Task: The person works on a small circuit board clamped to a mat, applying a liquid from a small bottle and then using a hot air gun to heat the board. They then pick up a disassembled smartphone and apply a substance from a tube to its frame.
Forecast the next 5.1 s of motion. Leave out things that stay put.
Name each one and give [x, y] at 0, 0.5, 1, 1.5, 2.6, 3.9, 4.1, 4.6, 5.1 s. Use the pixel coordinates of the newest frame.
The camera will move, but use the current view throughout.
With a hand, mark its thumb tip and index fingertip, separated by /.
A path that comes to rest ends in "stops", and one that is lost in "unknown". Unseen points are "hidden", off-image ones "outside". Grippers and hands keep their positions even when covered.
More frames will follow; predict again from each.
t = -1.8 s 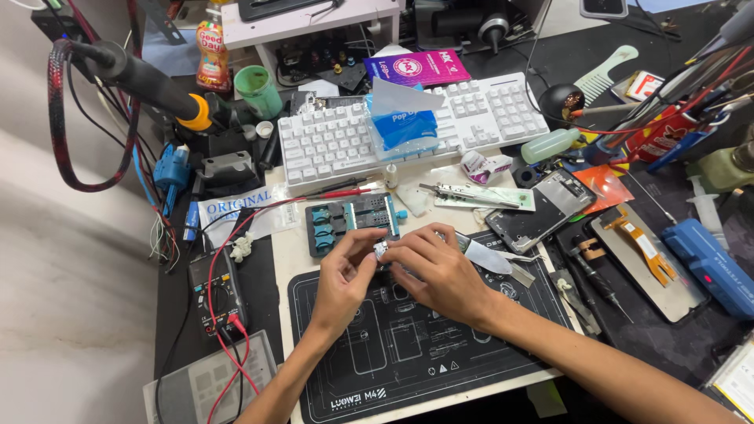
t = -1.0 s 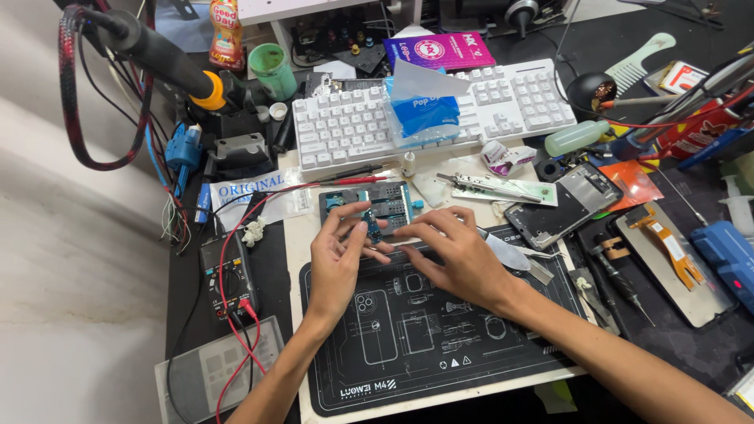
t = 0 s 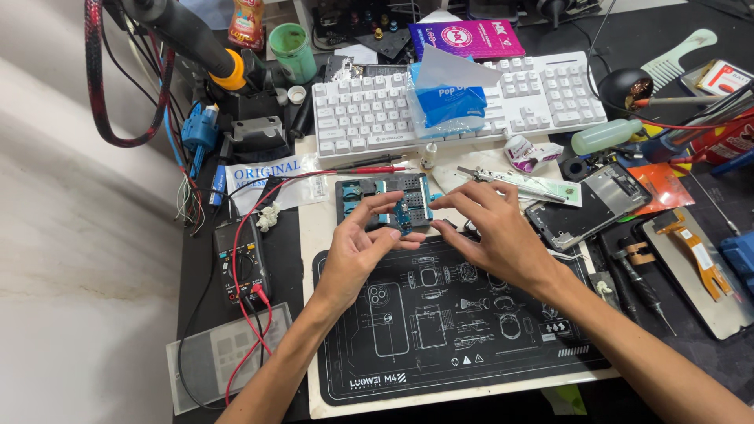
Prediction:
small blue circuit board: [402, 217] [395, 218] [395, 212] [388, 213] [378, 213] [373, 192] [375, 203] [389, 236] [410, 261]
black and teal circuit board clamp: [384, 204] [384, 204] [384, 204] [384, 204] [389, 199] [402, 216] [407, 227] [433, 280] [434, 280]
left hand: [399, 231]/[402, 195] [405, 230]/[411, 204] [397, 225]/[402, 193] [394, 226]/[398, 194] [374, 206]/[381, 199] [367, 199]/[362, 190] [370, 203]/[359, 200] [395, 249]/[388, 233] [422, 285]/[413, 253]
right hand: [437, 230]/[435, 205] [433, 237]/[432, 208] [433, 233]/[434, 190] [427, 236]/[431, 182] [420, 233]/[427, 178] [414, 260]/[427, 188] [421, 272]/[432, 200] [467, 323]/[455, 245] [472, 332]/[466, 249]

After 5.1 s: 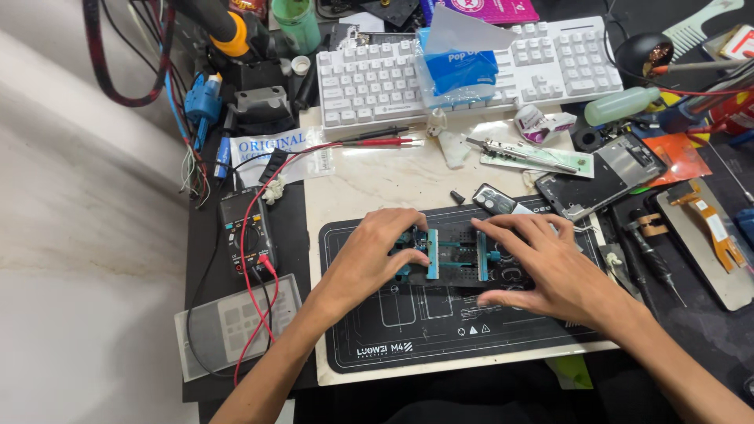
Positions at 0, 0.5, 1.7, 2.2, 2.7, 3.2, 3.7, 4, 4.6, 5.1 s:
left hand: [431, 261]/[422, 228] [424, 252]/[427, 221] [428, 246]/[425, 213] [429, 249]/[426, 216] [426, 249]/[423, 230] [422, 248]/[425, 215] [421, 248]/[425, 207] stops
right hand: [481, 308]/[477, 224] [505, 320]/[503, 248] [492, 308]/[505, 252] [490, 307]/[503, 254] [491, 308]/[503, 251] [491, 309]/[503, 251] [490, 309]/[502, 251] [491, 306]/[502, 255] [505, 275]/[500, 249] [503, 277]/[503, 252]

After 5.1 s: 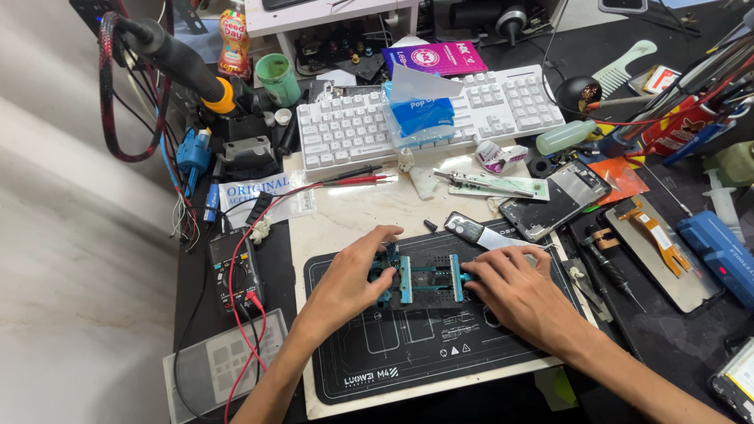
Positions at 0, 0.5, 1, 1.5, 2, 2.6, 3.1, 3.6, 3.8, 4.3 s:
small needle-tip bottle of yellow liquid: [405, 160] [405, 160] [405, 160] [405, 160] [414, 202] [418, 233] [425, 236] [419, 242] stops
left hand: [395, 272]/[398, 232] [397, 271]/[398, 230] [399, 268]/[393, 229] [388, 276]/[378, 234] [393, 332]/[378, 236] [390, 330]/[370, 228] [388, 318]/[373, 228] [392, 320]/[379, 234] stops
right hand: [473, 293]/[471, 270] [470, 289]/[468, 269] [458, 235]/[453, 215] [400, 196]/[393, 159] [412, 218]/[424, 191] [425, 243]/[418, 226] [428, 245]/[430, 229] [427, 259]/[422, 235] [422, 259]/[418, 233] [423, 250]/[422, 231]

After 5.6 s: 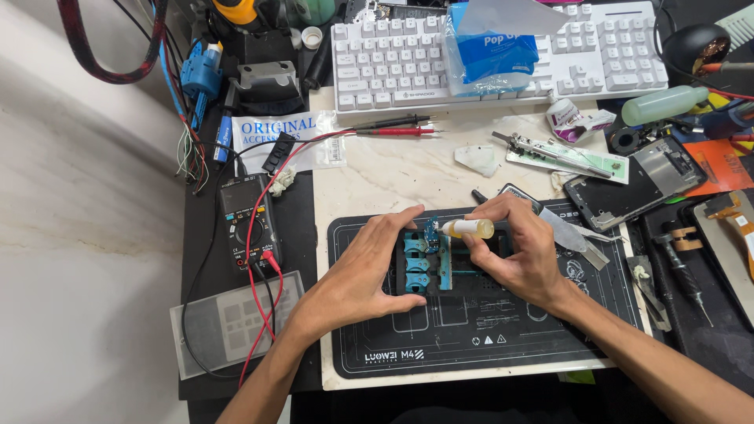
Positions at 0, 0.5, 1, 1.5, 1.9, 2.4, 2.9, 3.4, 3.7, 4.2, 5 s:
small needle-tip bottle of yellow liquid: [469, 228] [469, 229] [468, 230] [465, 232] [464, 232] [467, 229] [476, 221] [495, 164] [483, 117] [469, 123] [469, 123]
black and orange hot air gun: [230, 6] [230, 6] [230, 6] [230, 6] [230, 6] [230, 6] [230, 6] [230, 6] [230, 6] outside [258, 49]
left hand: [423, 308]/[420, 206] [423, 308]/[420, 207] [422, 308]/[420, 207] [422, 308]/[420, 207] [423, 308]/[418, 207] [422, 309]/[419, 207] [423, 310]/[419, 209] [422, 266]/[408, 205] [271, 66]/[192, 15] outside [282, 110]/[285, 43]
right hand: [467, 240]/[477, 226] [468, 241]/[474, 225] [466, 242]/[475, 223] [465, 250]/[475, 229] [465, 249]/[474, 228] [464, 243]/[474, 222] [473, 232]/[485, 215] [489, 180]/[492, 158] [476, 134]/[487, 114] [476, 136]/[493, 98] [707, 171]/[727, 130]

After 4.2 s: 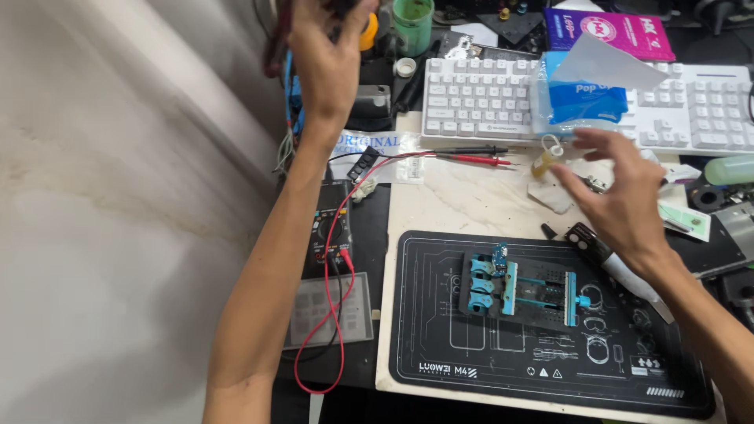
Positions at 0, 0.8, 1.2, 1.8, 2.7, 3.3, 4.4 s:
black and orange hot air gun: [342, 12] [413, 76] [478, 148] [441, 156] [439, 148] [453, 147] [437, 151]
curved metal tweezers: [663, 287] [663, 287] [665, 288] [683, 271] [581, 258] [592, 264] [570, 256]
left hand: [369, 6]/outside [424, 128]/[425, 73] [470, 168]/[500, 120] [481, 175]/[476, 146] [477, 168]/[477, 146] [492, 167]/[492, 146] [475, 170]/[474, 149]
right hand: [552, 171]/[575, 138] outside [675, 302]/[687, 294] [737, 284]/[744, 275] [599, 288]/[556, 237] [590, 275]/[570, 262] [579, 265]/[567, 269]

